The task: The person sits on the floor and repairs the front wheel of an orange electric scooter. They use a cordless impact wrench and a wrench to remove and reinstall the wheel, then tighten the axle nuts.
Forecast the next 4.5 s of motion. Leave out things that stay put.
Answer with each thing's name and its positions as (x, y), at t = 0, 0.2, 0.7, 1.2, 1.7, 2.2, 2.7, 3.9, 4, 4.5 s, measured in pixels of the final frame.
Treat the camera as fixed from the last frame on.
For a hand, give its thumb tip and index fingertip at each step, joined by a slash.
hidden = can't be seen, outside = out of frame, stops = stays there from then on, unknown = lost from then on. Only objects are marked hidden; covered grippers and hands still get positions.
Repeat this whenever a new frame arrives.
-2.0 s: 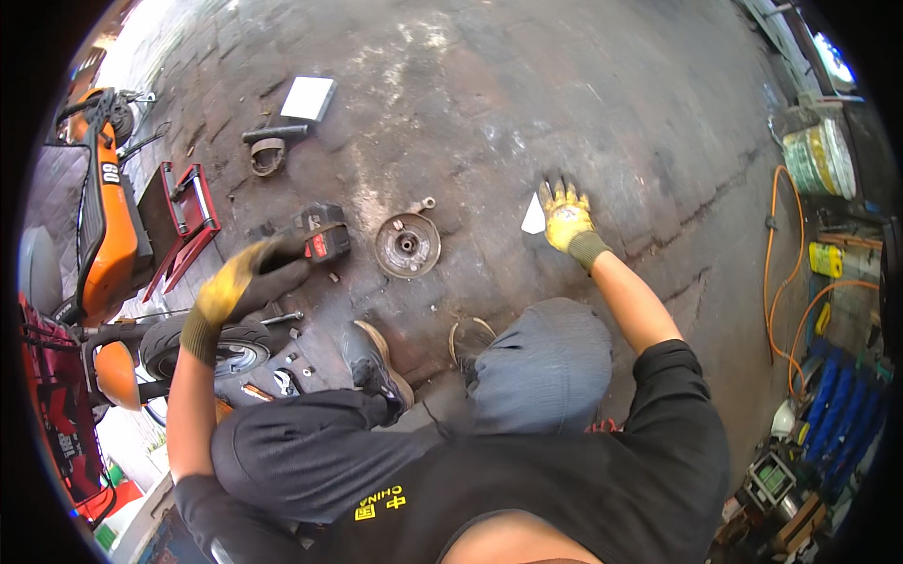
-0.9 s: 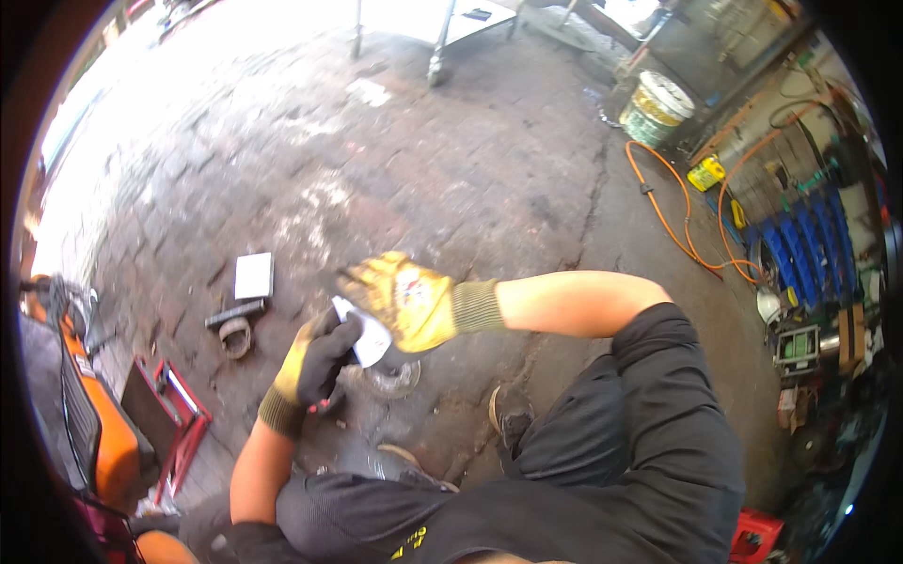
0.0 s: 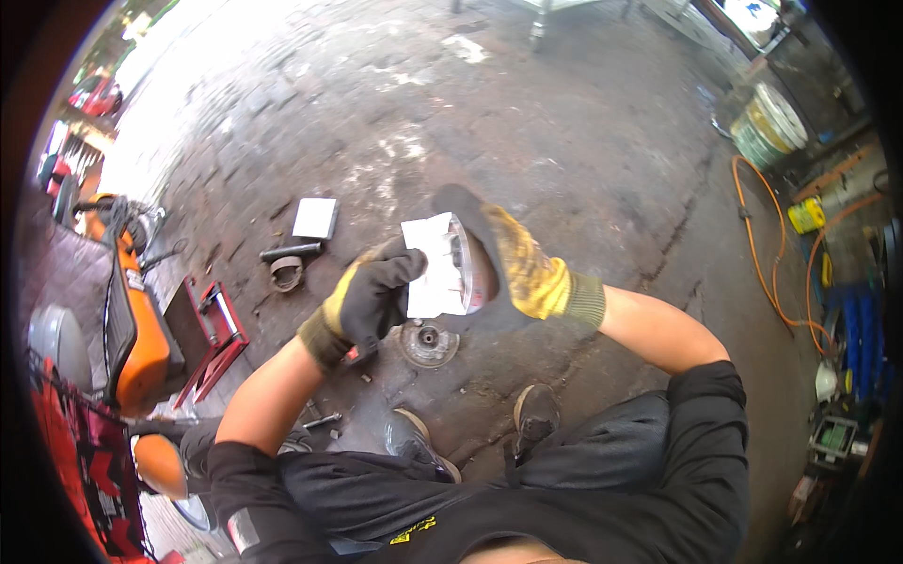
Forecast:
small white cardboard box: (443, 265) (439, 260) (433, 268) (443, 271) (448, 274) (552, 314) stops
silver brake shoe ring: hidden hidden hidden (418, 289) (433, 297) (398, 253) (404, 254) (401, 316) (410, 316) (427, 334)
left hand: (419, 267)/(446, 249) (413, 252)/(442, 244) (430, 265)/(427, 270) (429, 269)/(418, 285) (429, 280)/(423, 291) (373, 258)/(389, 259) (381, 259)/(395, 260) (378, 316)/(399, 310) (389, 318)/(404, 313) (427, 332)/(420, 339)
right hand: (470, 259)/(462, 210) (466, 236)/(445, 212) (454, 275)/(437, 220) (476, 271)/(451, 224) (488, 266)/(466, 229) (511, 281)/(479, 272) (464, 235)/(444, 268) (411, 296)/(403, 303) (419, 297)/(414, 306) (427, 330)/(442, 317)

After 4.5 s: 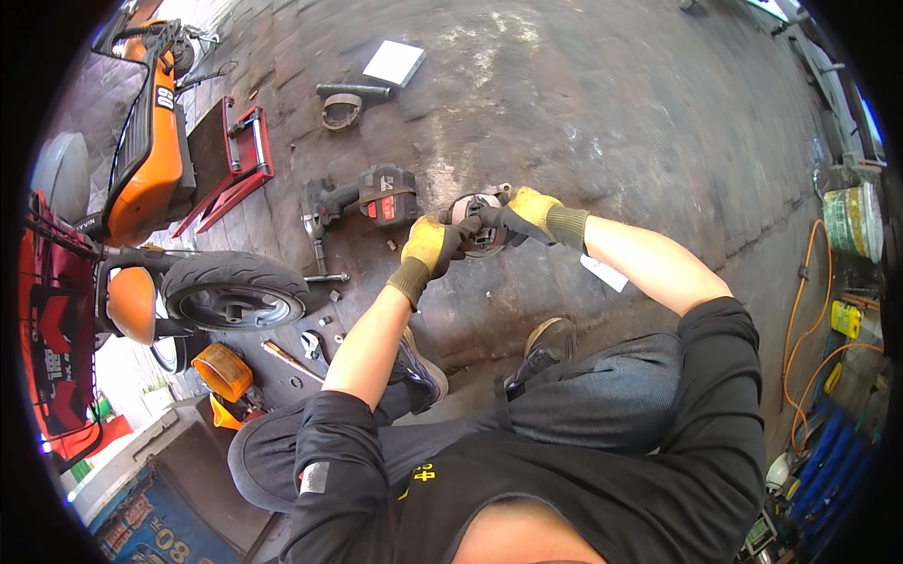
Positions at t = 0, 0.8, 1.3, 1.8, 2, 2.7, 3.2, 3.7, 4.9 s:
left hand: (479, 219)/(465, 224) (476, 218)/(461, 221) (468, 208)/(457, 199) (467, 210)/(461, 204) (467, 213)/(461, 208) (464, 213)/(458, 204) (465, 208)/(461, 204) (459, 216)/(457, 203) (465, 207)/(465, 202)
right hand: (480, 216)/(498, 209) (481, 217)/(500, 224) (477, 211)/(485, 205) (482, 218)/(485, 191) (479, 225)/(481, 200) (486, 212)/(480, 192) (486, 219)/(486, 192) (468, 230)/(462, 194) (475, 224)/(478, 188)

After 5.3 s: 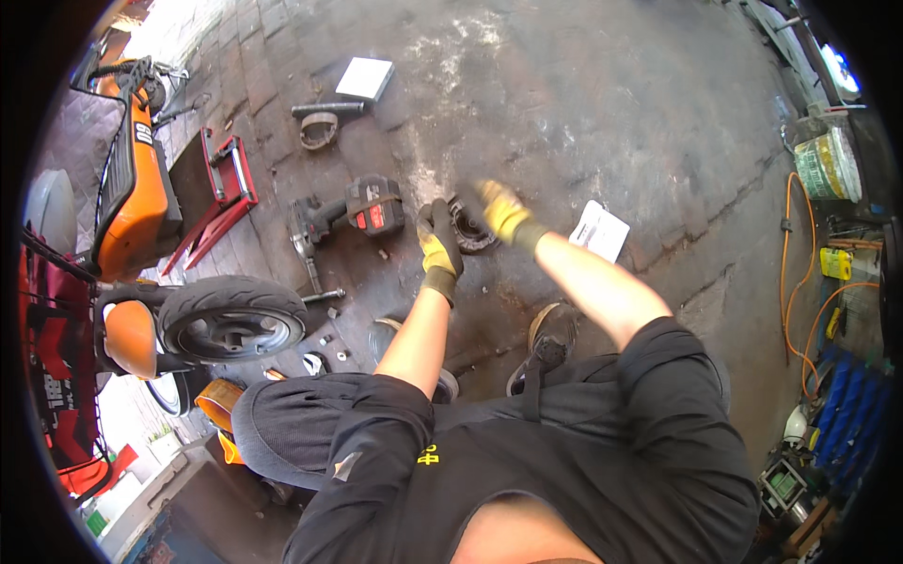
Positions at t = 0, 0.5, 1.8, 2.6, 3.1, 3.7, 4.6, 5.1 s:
silver brake shoe ring: (473, 223) (474, 222) (430, 159) (269, 258) (280, 225) hidden hidden hidden
round metal drum brake plate: (473, 227) (474, 225) (427, 154) (274, 251) (281, 221) (264, 277) (254, 330) (262, 312)
scooter front wheel with black tire: (233, 319) (233, 319) (233, 319) (242, 330) (251, 313) (237, 359) (255, 358) (293, 342)
left hand: (440, 202)/(439, 203) (435, 198)/(443, 215) (421, 123)/(403, 100) (219, 272)/(196, 257) (234, 262)/(221, 261) (205, 338)/(208, 334) (192, 381)/(185, 370) (251, 397)/(221, 386)
right hand: (475, 205)/(472, 184) (499, 193)/(500, 193) (459, 131)/(441, 118) (323, 268)/(306, 275) (338, 247)/(314, 257) (288, 297)/(281, 298) (269, 345)/(263, 333) (277, 334)/(273, 321)

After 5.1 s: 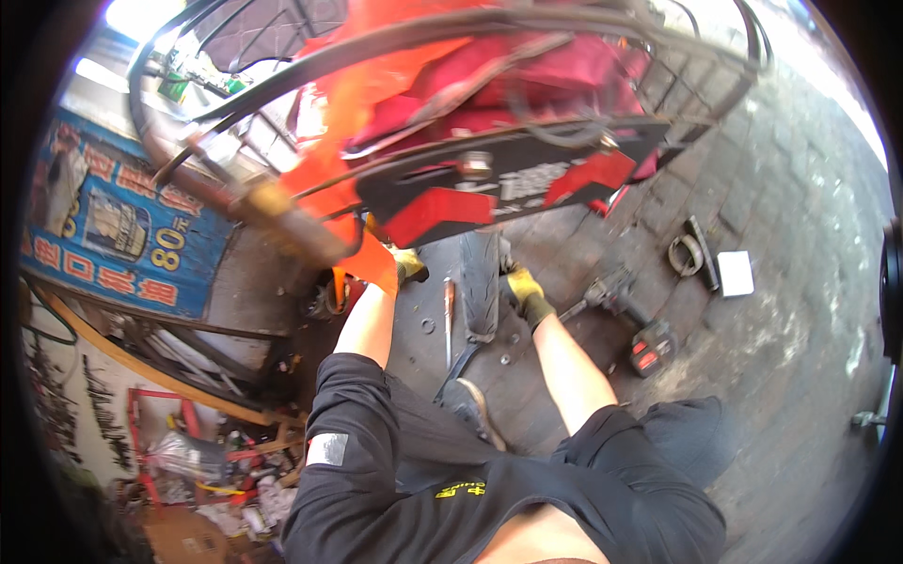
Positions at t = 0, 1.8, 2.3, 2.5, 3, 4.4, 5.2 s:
round metal drum brake plate: (505, 255) hidden hidden hidden hidden (492, 234) (502, 239)
scooter front wheel with black tire: (480, 286) (499, 273) (506, 284) (507, 283) (500, 281) (465, 256) (478, 263)
left hand: (419, 273)/(412, 232) (475, 261)/(480, 247) (475, 257)/(482, 247) (473, 247)/(480, 241) (474, 253)/(485, 245) (450, 242)/(470, 233) (448, 242)/(468, 232)
right hand: (494, 281)/(499, 268) (503, 286)/(503, 269) (509, 289)/(507, 270) (509, 288)/(508, 271) (496, 285)/(501, 266) (497, 261)/(492, 249) (501, 251)/(494, 232)

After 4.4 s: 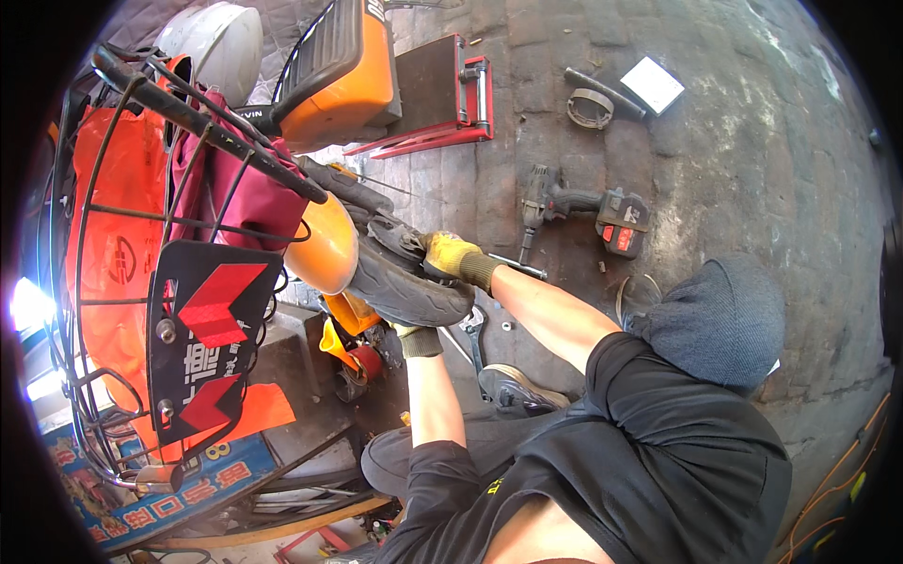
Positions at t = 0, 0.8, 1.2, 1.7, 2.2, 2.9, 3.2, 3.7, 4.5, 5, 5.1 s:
round metal drum brake plate: (405, 241) (410, 240) hidden hidden hidden hidden (398, 236) (391, 234) stops
scooter front wheel with black tire: (402, 275) (417, 270) (426, 263) (431, 259) (428, 262) (429, 270) (414, 275) (404, 278) stops
left hand: (379, 277)/(391, 253) (380, 276)/(391, 253) (406, 264)/(397, 252) (403, 273)/(399, 256) (386, 267)/(384, 246) (379, 276)/(386, 253) (376, 281)/(386, 259) (369, 275)/(381, 253) (378, 273)/(377, 253) (373, 271)/(379, 247) (369, 270)/(376, 246)
right hand: (425, 260)/(418, 250) (422, 248)/(408, 235) (415, 252)/(411, 241) (421, 245)/(419, 241) (420, 250)/(418, 246) (417, 252)/(412, 244) (419, 255)/(411, 244) (419, 261)/(409, 247) (419, 260)/(410, 243) stops

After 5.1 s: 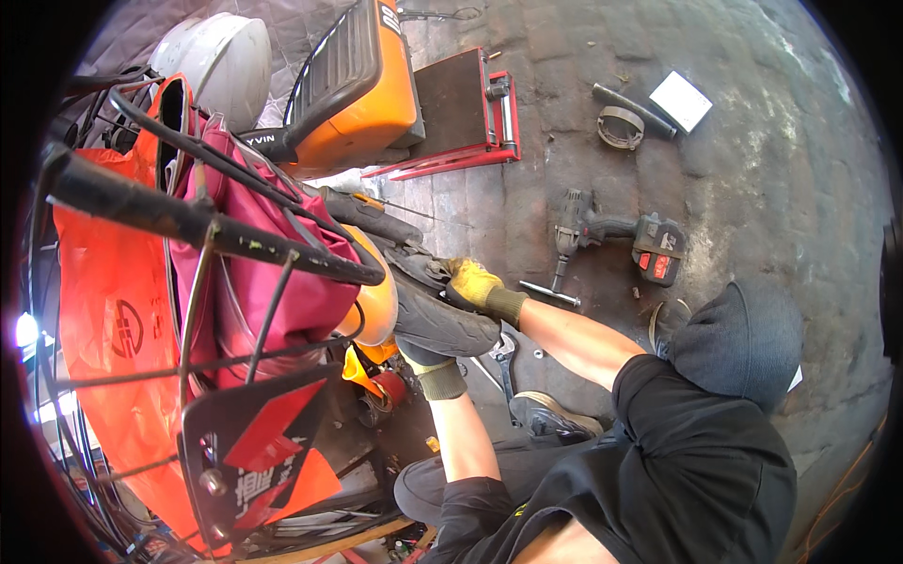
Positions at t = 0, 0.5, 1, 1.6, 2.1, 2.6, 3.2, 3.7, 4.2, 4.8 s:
scooter front wheel with black tire: (430, 307) (437, 303) (463, 293) (450, 298) (435, 297) (437, 298) (423, 296) (415, 306) (422, 309) (451, 298)
long steel axle bolt: (549, 293) (549, 293) (549, 293) (549, 293) (549, 293) (504, 269) (440, 236) (445, 230) (435, 236) (423, 242)
left hand: (397, 303)/(402, 276) (390, 303)/(402, 275) (418, 287)/(432, 264) (404, 290)/(417, 267) (395, 287)/(410, 263) (396, 287)/(410, 263) (395, 287)/(409, 263) (393, 303)/(408, 279) (398, 305)/(412, 281) (410, 295)/(419, 270)
right hand: (440, 289)/(434, 267) (438, 284)/(432, 265) (442, 270)/(438, 259) (438, 273)/(429, 262) (453, 276)/(439, 248) (525, 277)/(532, 268) (456, 222)/(441, 217) (449, 240)/(441, 238) (430, 242)/(417, 228) (432, 206)/(452, 227)

